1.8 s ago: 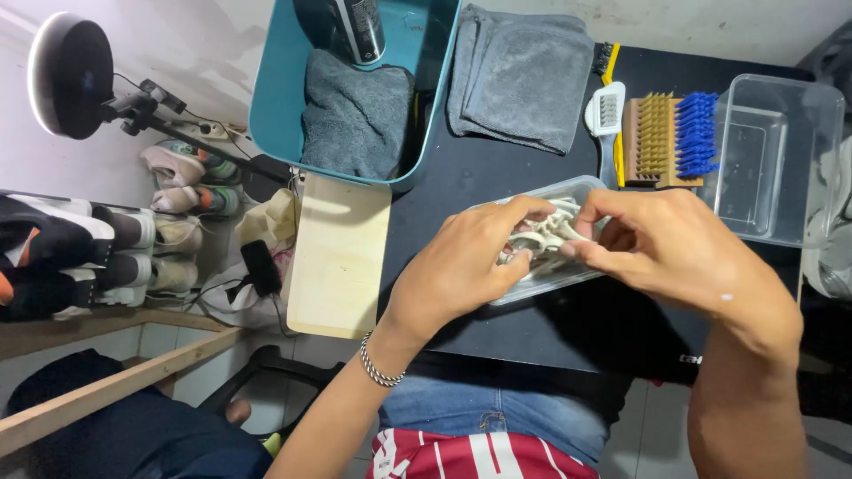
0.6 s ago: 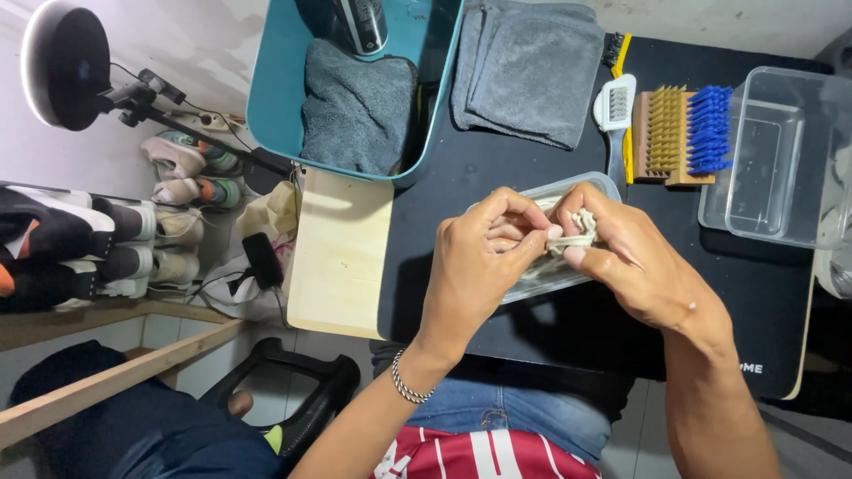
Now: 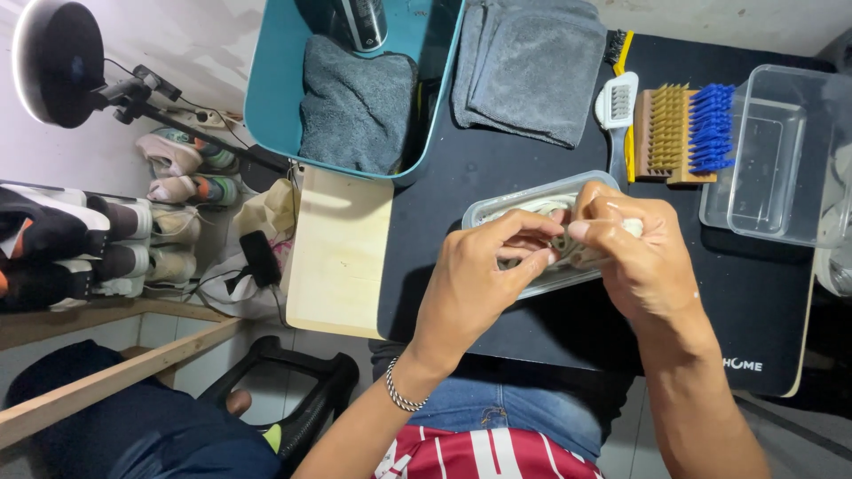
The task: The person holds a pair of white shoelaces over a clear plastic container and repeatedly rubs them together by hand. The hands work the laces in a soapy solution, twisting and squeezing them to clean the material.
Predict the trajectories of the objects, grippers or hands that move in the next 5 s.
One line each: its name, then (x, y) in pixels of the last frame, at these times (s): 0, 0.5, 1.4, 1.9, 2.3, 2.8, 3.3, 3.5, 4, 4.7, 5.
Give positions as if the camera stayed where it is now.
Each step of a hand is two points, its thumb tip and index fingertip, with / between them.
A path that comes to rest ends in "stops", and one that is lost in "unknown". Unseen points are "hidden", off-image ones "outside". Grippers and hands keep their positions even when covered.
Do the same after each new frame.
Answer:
white shoelace: (602, 232) (606, 211) (546, 244) (537, 239) (565, 231) (605, 220) (619, 220) (625, 220) hidden hidden hidden
left hand: (552, 257)/(559, 235) (567, 280)/(534, 264) (527, 243)/(507, 248) (526, 241)/(521, 230) (534, 188)/(563, 173) (598, 265)/(633, 191) (593, 267)/(584, 218) (581, 260)/(581, 209) (570, 240)/(600, 197) (607, 308)/(607, 175) (620, 286)/(623, 193)
right hand: (573, 228)/(627, 250) (585, 184)/(572, 177) (548, 182)/(555, 237) (553, 168)/(600, 230) (602, 166)/(633, 220) (637, 146)/(621, 241) (587, 198)/(580, 219) (654, 161)/(617, 220) (671, 163)/(650, 227) (647, 161)/(647, 220) (652, 178)/(635, 241)

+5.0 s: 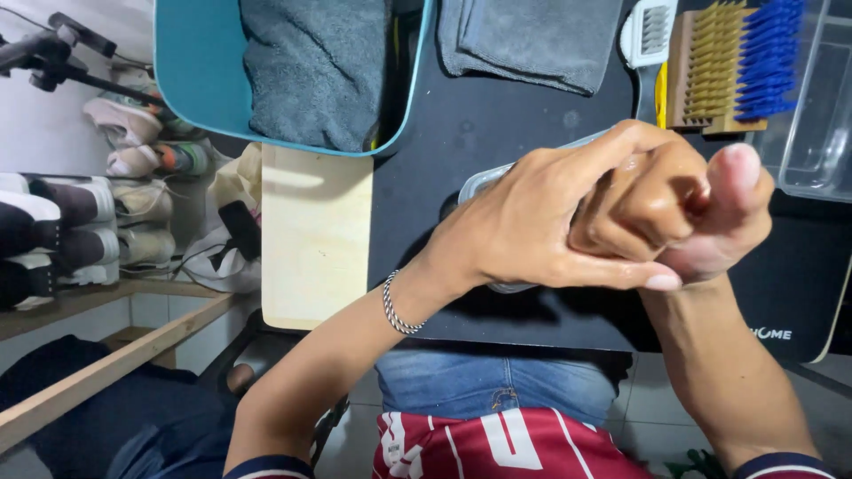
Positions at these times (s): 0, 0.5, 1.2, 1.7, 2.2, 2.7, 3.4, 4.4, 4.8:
white shoelace: hidden (695, 187) (661, 162) hidden hidden hidden hidden hidden (790, 154)
left hand: (671, 290)/(675, 162) (593, 216)/(634, 141) (592, 180)/(594, 155) (608, 347)/(634, 163) (619, 325)/(609, 178) (618, 300)/(598, 177) (620, 309)/(573, 193) (618, 227)/(571, 215) (636, 216)/(615, 214)
right hand: (746, 151)/(689, 227) (676, 135)/(648, 179) (662, 140)/(621, 183) (740, 114)/(728, 200) (625, 170)/(673, 228) (607, 216)/(678, 242) (711, 247)/(787, 241) outside/(767, 80) (816, 71)/(780, 141)

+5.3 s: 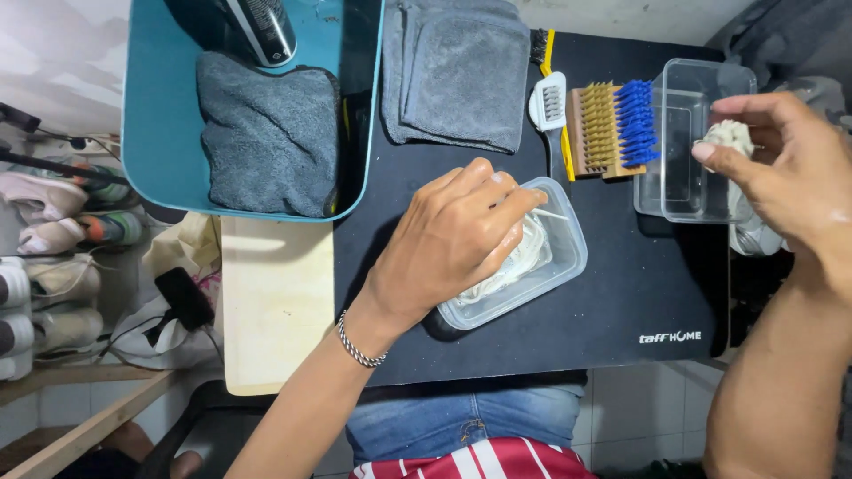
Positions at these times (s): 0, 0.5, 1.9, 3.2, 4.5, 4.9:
white shoelace: (727, 140) (674, 170) stops
white shoelace: hidden hidden (710, 242) (668, 252) (588, 253) (604, 267)
left hand: (510, 213)/(531, 200) (547, 206)/(561, 170) (740, 331)/(697, 319) (644, 300)/(630, 262) (525, 256)/(532, 178) (583, 273)/(595, 214)
right hand: (694, 149)/(717, 111) (533, 228)/(541, 229) (743, 198)/(744, 162) (755, 235)/(724, 283) (631, 267)/(657, 285) (652, 219)/(663, 273)

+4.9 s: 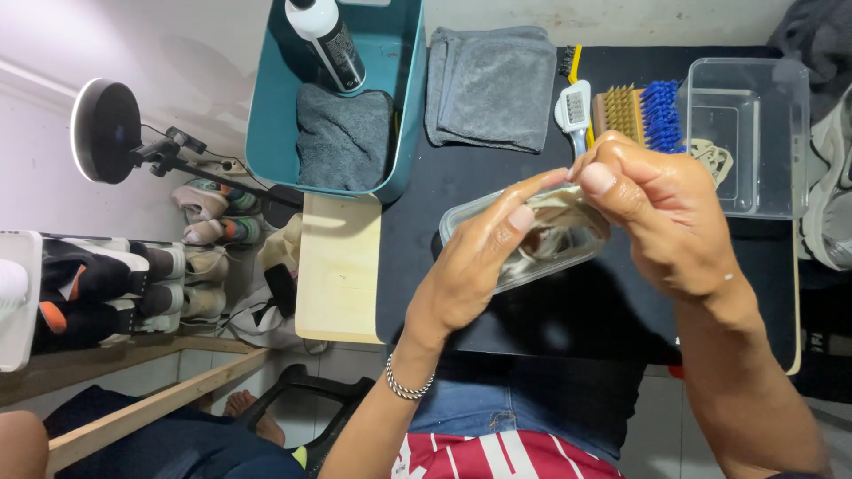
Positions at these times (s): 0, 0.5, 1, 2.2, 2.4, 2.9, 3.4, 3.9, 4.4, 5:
white shoelace: (559, 213) (560, 212) (542, 202) (530, 224) (542, 214) (523, 222) (523, 223) (529, 221) (535, 219) (525, 220)
left hand: (527, 207)/(564, 176) (553, 215)/(571, 199) (531, 189)/(553, 172) (513, 192)/(517, 198) (522, 189)/(542, 190) (493, 176)/(507, 213) (501, 176)/(511, 227) (505, 174)/(518, 225) (516, 171)/(534, 213) (504, 164)/(517, 215)
right hand: (591, 168)/(616, 221) (592, 200)/(570, 184) (538, 248)/(527, 230) (549, 203)/(530, 207) (564, 178)/(537, 196) (539, 174)/(530, 202) (531, 167)/(542, 223) (522, 167)/(538, 224) (536, 152)/(542, 202) (528, 160)/(549, 220)

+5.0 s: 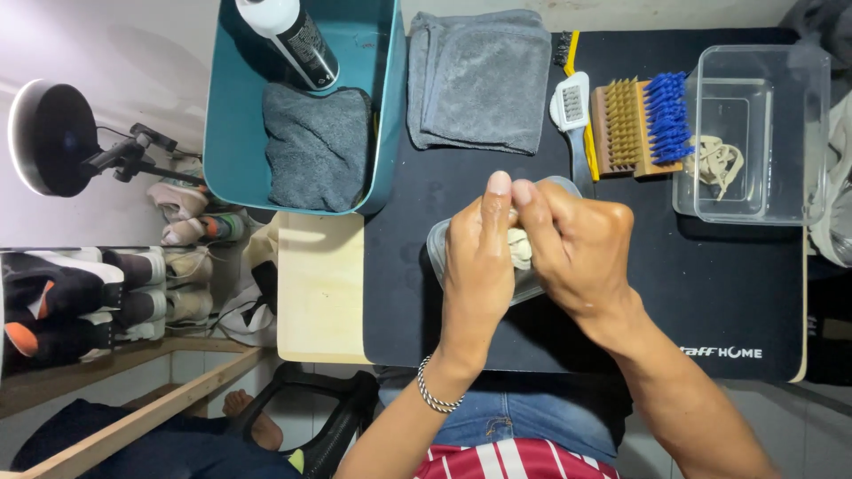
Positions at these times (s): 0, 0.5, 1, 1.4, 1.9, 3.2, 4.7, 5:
white shoelace: (518, 245) (532, 248) (537, 246) (534, 213) hidden (520, 249) (571, 209) (534, 232)
left hand: (494, 183)/(509, 238) (513, 193)/(524, 249) (511, 208)/(525, 253) (507, 192)/(521, 235) (490, 196)/(502, 246) (476, 208)/(502, 236) (511, 265)/(524, 229) (506, 233)/(494, 234)
right hand: (520, 178)/(545, 242) (537, 164)/(555, 234) (551, 152)/(569, 227) (531, 211)/(560, 283) (518, 212)/(547, 284) (534, 183)/(560, 239) (576, 196)/(560, 167) (518, 278)/(501, 208)

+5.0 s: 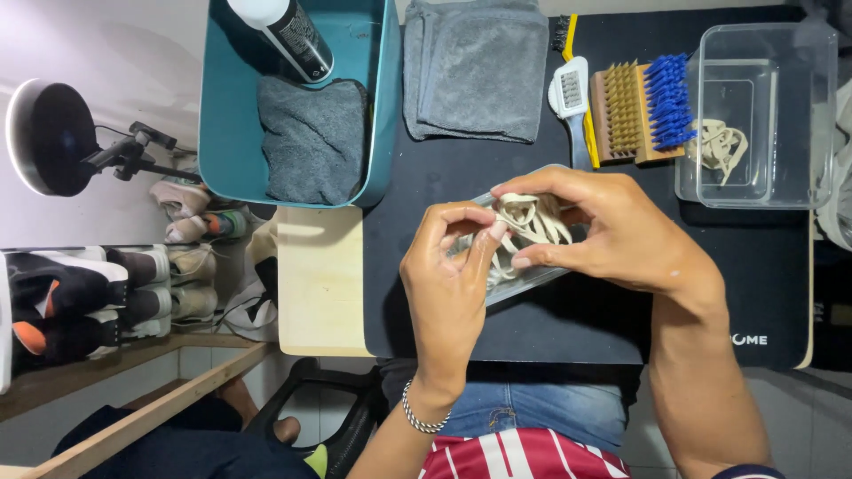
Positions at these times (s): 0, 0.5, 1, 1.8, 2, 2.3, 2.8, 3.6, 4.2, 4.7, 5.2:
white shoelace: (531, 222) (536, 216) (516, 227) (515, 264) (559, 245) (521, 237) (525, 220) (564, 230) (553, 235) (557, 246) (537, 257)
left hand: (502, 224)/(491, 224) (487, 227)/(491, 213) (450, 207)/(466, 241) (491, 174)/(491, 242) (532, 207)/(548, 252) (458, 163)/(495, 231) (458, 192)/(482, 221) (552, 210)/(556, 242) (533, 195)/(551, 198) (541, 212)/(543, 243) (512, 223)/(530, 240)
right hand: (516, 268)/(498, 198) (546, 205)/(530, 188) (535, 217)/(518, 208) (532, 219)/(550, 273) (565, 180)/(582, 244) (556, 181)/(540, 241) (575, 175)/(563, 215) (582, 162)/(595, 240) (558, 181)/(574, 236) (562, 185)/(578, 247) (542, 193)/(565, 256)

